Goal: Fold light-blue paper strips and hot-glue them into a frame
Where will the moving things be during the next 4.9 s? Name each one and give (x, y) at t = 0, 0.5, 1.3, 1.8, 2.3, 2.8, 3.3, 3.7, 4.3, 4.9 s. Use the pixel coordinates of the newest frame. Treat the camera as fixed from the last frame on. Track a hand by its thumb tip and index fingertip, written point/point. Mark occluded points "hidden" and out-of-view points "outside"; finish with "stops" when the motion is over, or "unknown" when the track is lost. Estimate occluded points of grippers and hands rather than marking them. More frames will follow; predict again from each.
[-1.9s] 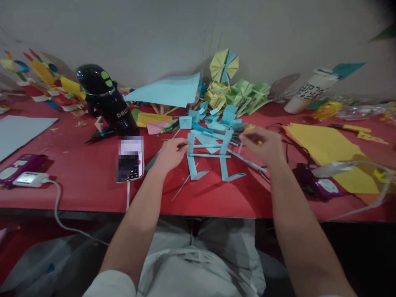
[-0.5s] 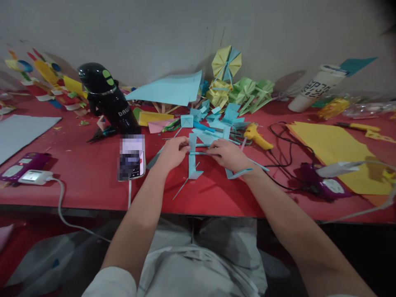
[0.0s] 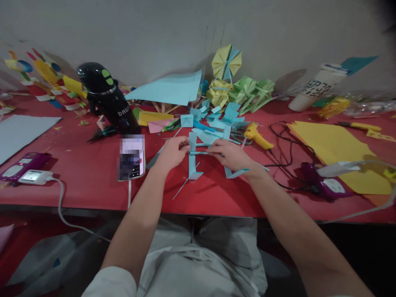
yellow hot glue gun: (254, 134) (254, 134) (254, 134) (254, 134) (254, 134) (254, 134) (254, 134) (254, 134) (255, 133) (266, 132)
left hand: (189, 148)/(192, 148) (191, 151)/(191, 148) (191, 155)/(194, 148) (192, 154)/(194, 150) (192, 153)/(194, 150) (191, 154)/(194, 151) (188, 154)/(191, 149) (188, 151)/(189, 138) (215, 146)/(226, 149) (214, 155)/(222, 158)
right hand: (212, 152)/(203, 153) (209, 154)/(202, 155) (202, 154)/(197, 156) (202, 154)/(197, 156) (202, 154)/(197, 156) (201, 154)/(196, 156) (235, 131)/(237, 120) (225, 140)/(225, 129) (258, 143)/(257, 134) (260, 135)/(261, 133)

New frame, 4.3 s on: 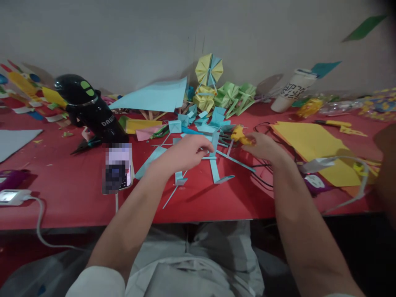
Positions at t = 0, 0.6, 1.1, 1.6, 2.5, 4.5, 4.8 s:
yellow hot glue gun: (240, 136) (250, 134) (258, 137) (236, 146) (234, 148) (256, 131) (256, 131)
left hand: (201, 152)/(212, 154) (203, 160)/(210, 163) (203, 159)/(208, 161) (202, 152)/(216, 149) (206, 150)/(214, 149) (204, 149)/(211, 149) (203, 149)/(210, 151)
right hand: (244, 145)/(243, 136) (245, 138)/(247, 135) (248, 147)/(252, 149) (232, 155)/(239, 156) (229, 157)/(236, 158) (246, 138)/(253, 140) unknown

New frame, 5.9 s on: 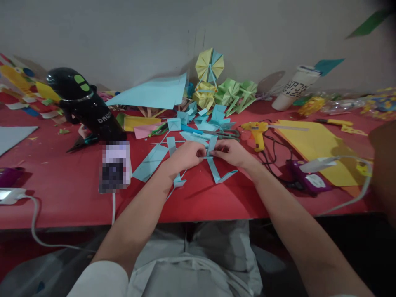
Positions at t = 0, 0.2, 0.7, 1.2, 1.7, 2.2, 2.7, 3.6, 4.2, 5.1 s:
left hand: (201, 158)/(204, 158) (201, 158)/(205, 159) (200, 157)/(205, 159) (203, 153)/(206, 152) (176, 158)/(173, 149) (176, 159)/(177, 159) stops

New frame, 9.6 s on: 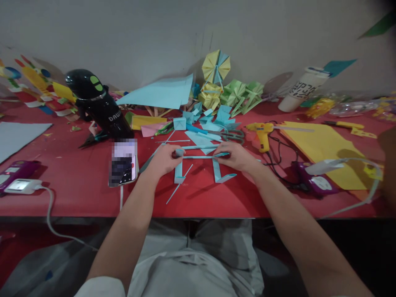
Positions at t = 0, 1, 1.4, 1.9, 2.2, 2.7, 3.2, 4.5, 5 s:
light-blue paper frame: (198, 157) (198, 156) (198, 153) (197, 149) stops
left hand: (181, 158)/(184, 157) (181, 157)/(183, 157) (181, 154)/(182, 153) (179, 149)/(178, 147) (180, 148)/(179, 144) (180, 146)/(181, 138) (173, 149)/(175, 147) (179, 171)/(182, 171) (177, 173)/(183, 172)
right hand: (215, 157)/(214, 159) (221, 158)/(216, 156) (224, 152)/(223, 149) (227, 149)/(227, 150) (225, 145)/(227, 146) (222, 154)/(219, 151) (221, 154)/(220, 153) (263, 137)/(268, 133) (256, 152)/(254, 146)

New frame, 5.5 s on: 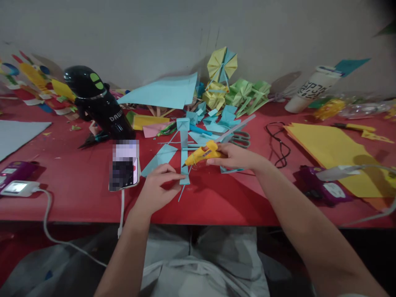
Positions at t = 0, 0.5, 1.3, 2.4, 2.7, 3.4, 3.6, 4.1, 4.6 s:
yellow hot glue gun: (205, 153) (205, 158) (205, 158) (246, 147) (251, 154) (250, 156) (250, 156) (254, 158) (277, 136)
right hand: (207, 163)/(205, 160) (207, 167)/(207, 165) (206, 166)/(210, 166) (243, 158)/(241, 153) (251, 164)/(253, 164) (249, 166)/(262, 169) (250, 166)/(264, 169) (252, 168)/(263, 164) (274, 146)/(287, 151)

